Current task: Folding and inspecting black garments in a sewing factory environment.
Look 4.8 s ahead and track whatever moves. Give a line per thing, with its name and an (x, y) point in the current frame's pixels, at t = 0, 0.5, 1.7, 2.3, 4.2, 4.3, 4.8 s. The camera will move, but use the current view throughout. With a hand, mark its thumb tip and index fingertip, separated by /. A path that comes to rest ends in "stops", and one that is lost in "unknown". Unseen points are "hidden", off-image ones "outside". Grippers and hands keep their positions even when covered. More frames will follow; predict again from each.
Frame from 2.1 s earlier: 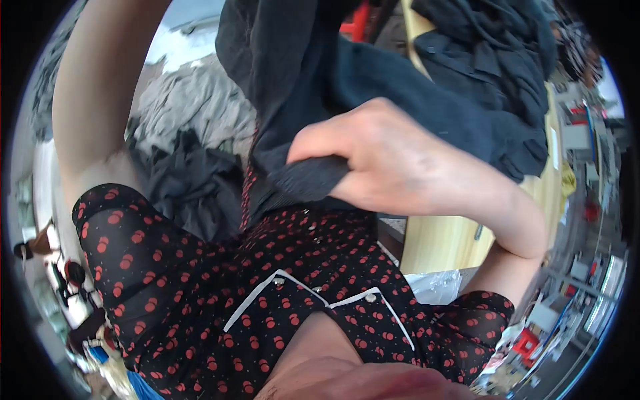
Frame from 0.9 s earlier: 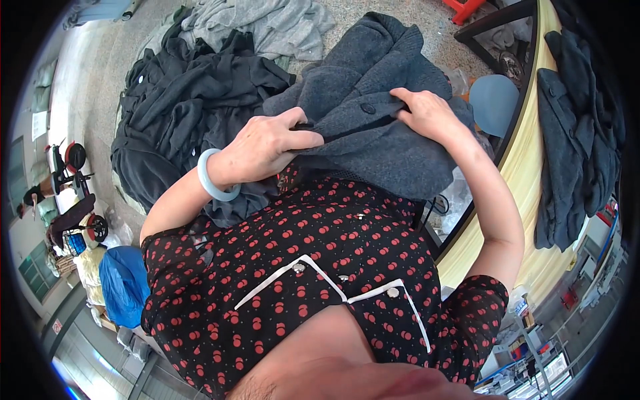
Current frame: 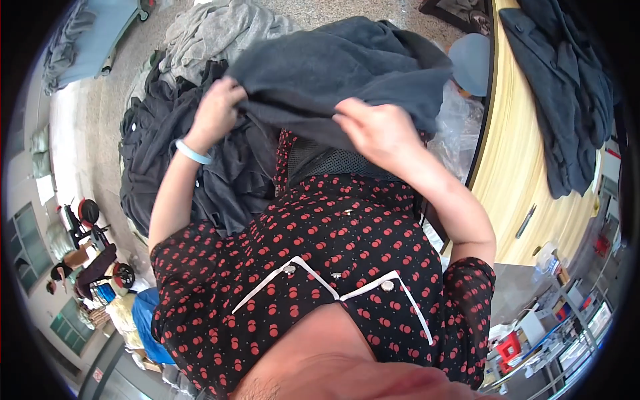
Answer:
dark gray buttoned cardigan: (340, 78) (363, 74) (368, 79) (351, 78) (349, 70) (345, 68) (351, 67)
left hand: (232, 108)/(242, 97) (384, 119)/(392, 94) (362, 0)/(366, 8) (374, 46)/(373, 50) (432, 84)/(424, 67) (428, 84)/(419, 70) (421, 86)/(419, 74)
right hand: (343, 120)/(343, 111) (336, 157)/(321, 137) (334, 119)/(327, 116) (407, 100)/(406, 85) (451, 85)/(447, 68) (449, 86)/(445, 71) (454, 90)/(449, 74)

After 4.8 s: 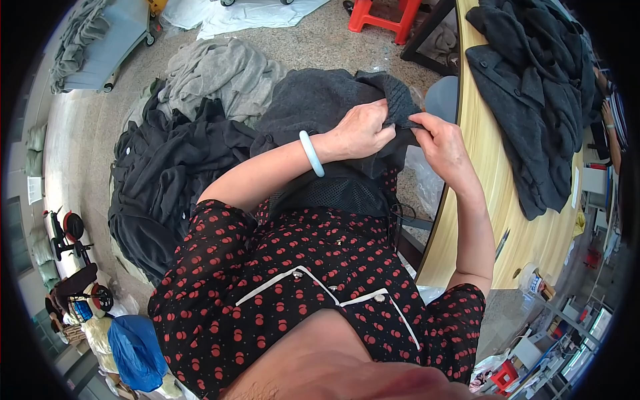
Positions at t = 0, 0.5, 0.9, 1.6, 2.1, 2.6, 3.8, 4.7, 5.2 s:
dark gray buttoned cardigan: (330, 112) (337, 117) (356, 114) (349, 95) (353, 88) (341, 132) (341, 117) stops
left hand: (391, 128)/(389, 117) (395, 117)/(395, 114) (378, 82)/(362, 64) (293, 101)/(293, 92) (237, 73)/(238, 70) (252, 149)/(246, 145) (359, 157)/(360, 139) (364, 160)/(365, 147) (374, 144)/(371, 141)
right hand: (419, 129)/(415, 116) (412, 115)/(406, 99) (457, 60)/(448, 43) (534, 56)/(519, 36) (570, 104)/(561, 85) (436, 143)/(440, 136) (371, 166)/(371, 157) (376, 164)/(371, 158) (379, 155)/(378, 150)

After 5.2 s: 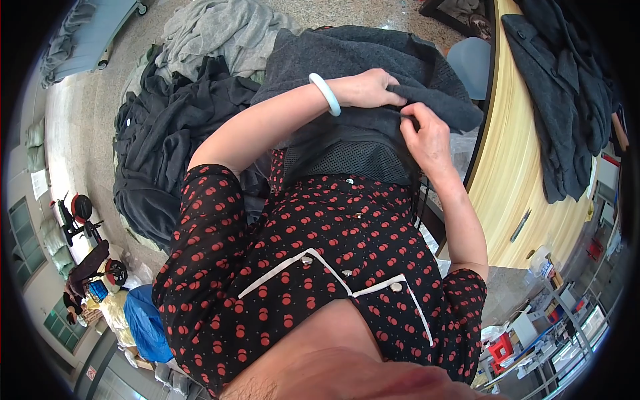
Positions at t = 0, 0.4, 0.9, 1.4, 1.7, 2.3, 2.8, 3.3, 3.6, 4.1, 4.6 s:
left hand: (402, 103)/(397, 99) (400, 97)/(392, 93) (392, 106)/(387, 92) (397, 111)/(389, 93) (397, 110)/(389, 95) (399, 104)/(388, 101) (397, 96)/(387, 89) (399, 99)/(388, 95) (397, 111)/(384, 100) (390, 107)/(385, 99) (395, 112)/(394, 97)
right hand: (407, 117)/(407, 110) (411, 109)/(412, 95) (412, 108)/(414, 102) (412, 110)/(414, 105) (411, 111)/(413, 106) (417, 114)/(412, 103) (412, 116)/(409, 108) (411, 109)/(412, 98) (412, 110)/(413, 100) (415, 110)/(415, 103) (417, 108)/(416, 95)

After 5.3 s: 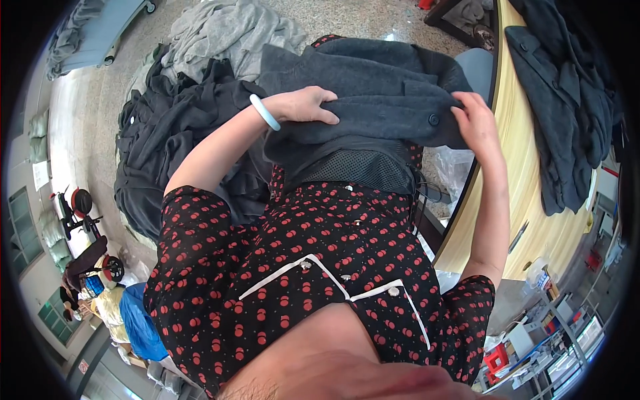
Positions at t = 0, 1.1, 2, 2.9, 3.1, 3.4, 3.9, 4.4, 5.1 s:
dark gray buttoned cardigan: (365, 95) (373, 91) (373, 88) (376, 88) (375, 88) (359, 94) (349, 96) (352, 97) (351, 104)
left hand: (340, 121)/(340, 109) (385, 114)/(376, 105) (388, 117)/(376, 106) (381, 109)/(379, 103) (387, 113)/(384, 106) (340, 91)/(333, 99) (333, 115)/(322, 117) (332, 127)/(326, 117) (343, 99)/(343, 102)
right hand: (457, 107)/(457, 95) (396, 121)/(393, 112) (399, 118)/(401, 106) (404, 116)/(403, 107) (405, 113)/(406, 102) (396, 106)/(393, 94) (342, 135)/(338, 112) (341, 142)/(342, 133) (353, 107)/(351, 93)

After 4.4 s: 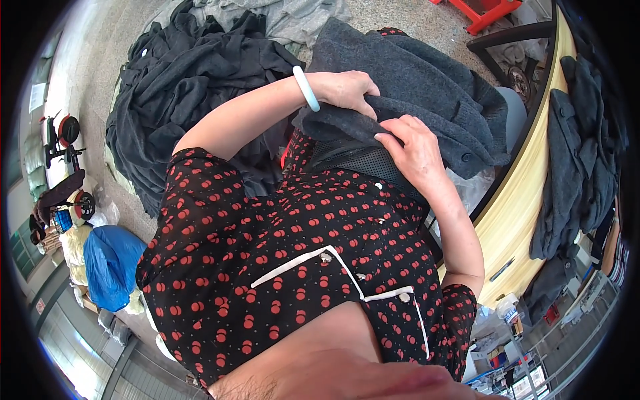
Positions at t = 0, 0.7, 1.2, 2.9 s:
left hand: (373, 117)/(366, 105) (397, 94)/(391, 96) (387, 107)/(376, 98) (101, 46)/(103, 43)
right hand: (384, 136)/(388, 127) (405, 105)/(407, 92) (401, 106)/(402, 94) (585, 191)/(605, 205)

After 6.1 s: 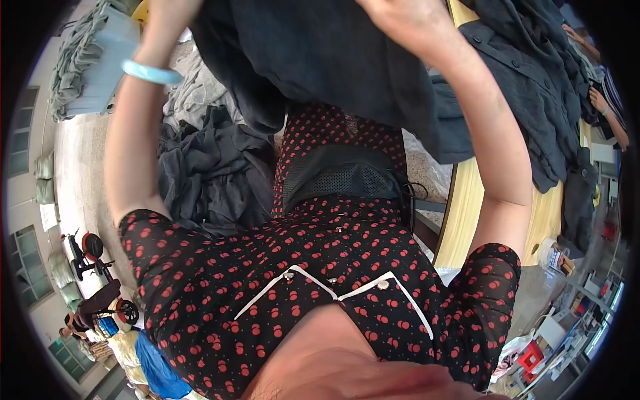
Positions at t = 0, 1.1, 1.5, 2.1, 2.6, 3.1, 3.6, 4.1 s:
dark gray buttoned cardigan: (325, 55) (291, 80) (307, 129) (335, 113) (337, 108) (330, 104) (334, 103) (336, 108)
right hand: outside (459, 16)/outside (423, 110)/(410, 90) (384, 151)/(384, 145) (313, 146)/(313, 139) (401, 112)/(397, 95) (408, 125)/(413, 117) (428, 119)/(423, 109)

